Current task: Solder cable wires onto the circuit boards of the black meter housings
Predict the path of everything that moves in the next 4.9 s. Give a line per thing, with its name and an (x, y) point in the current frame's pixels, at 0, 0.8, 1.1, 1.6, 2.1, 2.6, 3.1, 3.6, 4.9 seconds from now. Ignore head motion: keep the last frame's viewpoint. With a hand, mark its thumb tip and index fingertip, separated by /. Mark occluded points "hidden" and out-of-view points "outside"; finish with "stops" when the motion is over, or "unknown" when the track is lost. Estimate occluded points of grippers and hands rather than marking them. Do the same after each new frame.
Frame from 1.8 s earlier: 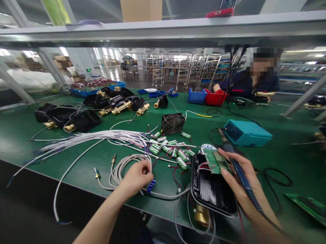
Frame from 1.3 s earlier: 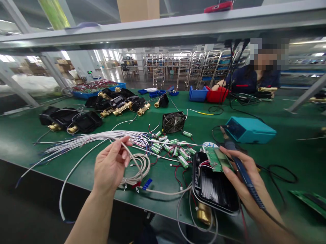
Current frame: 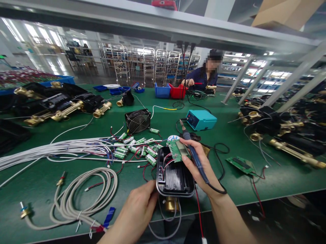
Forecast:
blue soldering iron: (194, 154) (193, 152) (193, 154) (186, 155) (189, 156) (213, 151) (225, 157) (218, 158) (195, 152)
coiled grey sensor cable: (87, 197) (88, 195) (96, 185) stops
left hand: (157, 191)/(162, 194) (162, 157)/(162, 161) (171, 151)/(171, 158) (173, 158)/(173, 163) (173, 157)/(173, 161) (170, 156)/(170, 163) stops
right hand: (183, 155)/(183, 141) (182, 154)/(182, 142) (183, 154)/(182, 143) (175, 155)/(173, 157) (176, 155)/(176, 159) (208, 150)/(206, 139) (239, 148)/(225, 153) (230, 149)/(218, 154) (184, 155)/(186, 143)

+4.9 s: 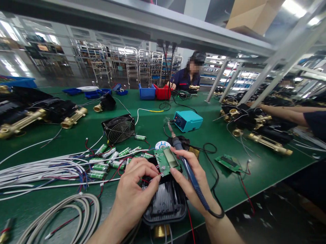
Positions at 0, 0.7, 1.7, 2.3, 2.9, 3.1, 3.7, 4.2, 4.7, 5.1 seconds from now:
blue soldering iron: (184, 161) (184, 160) (186, 164) (187, 164) (211, 167) (208, 166) (205, 165) (219, 157) (219, 141) (200, 136)
left hand: (156, 172)/(157, 181) (146, 174)/(149, 182) (157, 179)/(161, 187) (151, 177)/(155, 185) (151, 177)/(154, 186) (150, 175)/(154, 185) (150, 176)/(155, 185) (150, 176)/(154, 185) (153, 177)/(155, 186) (150, 176)/(155, 186)
right hand: (173, 166)/(174, 152) (172, 167)/(173, 153) (177, 171)/(174, 172) (184, 167)/(180, 155) (223, 154)/(209, 163) (219, 154)/(204, 162) (215, 153)/(203, 162) (235, 147)/(218, 153) (224, 131)/(216, 140) (191, 134)/(192, 138)

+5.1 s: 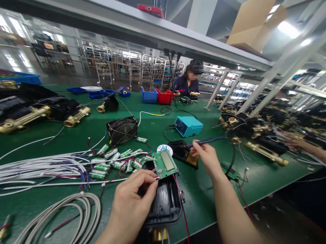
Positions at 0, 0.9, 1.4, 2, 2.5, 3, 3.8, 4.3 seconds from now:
green circuit board with display: (165, 163) (172, 164) stops
green battery with plug lead: hidden hidden (140, 150) (188, 168) (243, 212) (209, 191) (231, 234) (231, 233)
red-black wire with white connector: (185, 220) (196, 228) (202, 232) (202, 232) (202, 232) (202, 232) (204, 212) (201, 202)
left hand: (153, 178)/(157, 188) (148, 144)/(147, 140) (144, 138)/(142, 134) (209, 142)/(195, 146) (147, 139)/(145, 136) (128, 156)/(130, 154) (211, 213)/(214, 220) (212, 202)/(199, 218)

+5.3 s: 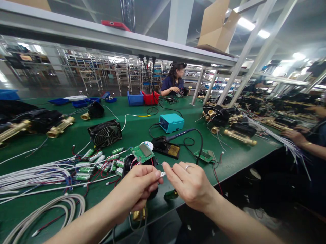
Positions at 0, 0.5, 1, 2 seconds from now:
green battery with plug lead: (171, 196) (170, 193) (164, 193) (171, 190)
left hand: (171, 168)/(162, 180) (169, 169)/(160, 183) (161, 171)/(163, 175) (160, 172)/(163, 182)
right hand: (169, 173)/(164, 164) (174, 177)/(161, 169) (171, 167)/(157, 162) (166, 166)/(162, 167)

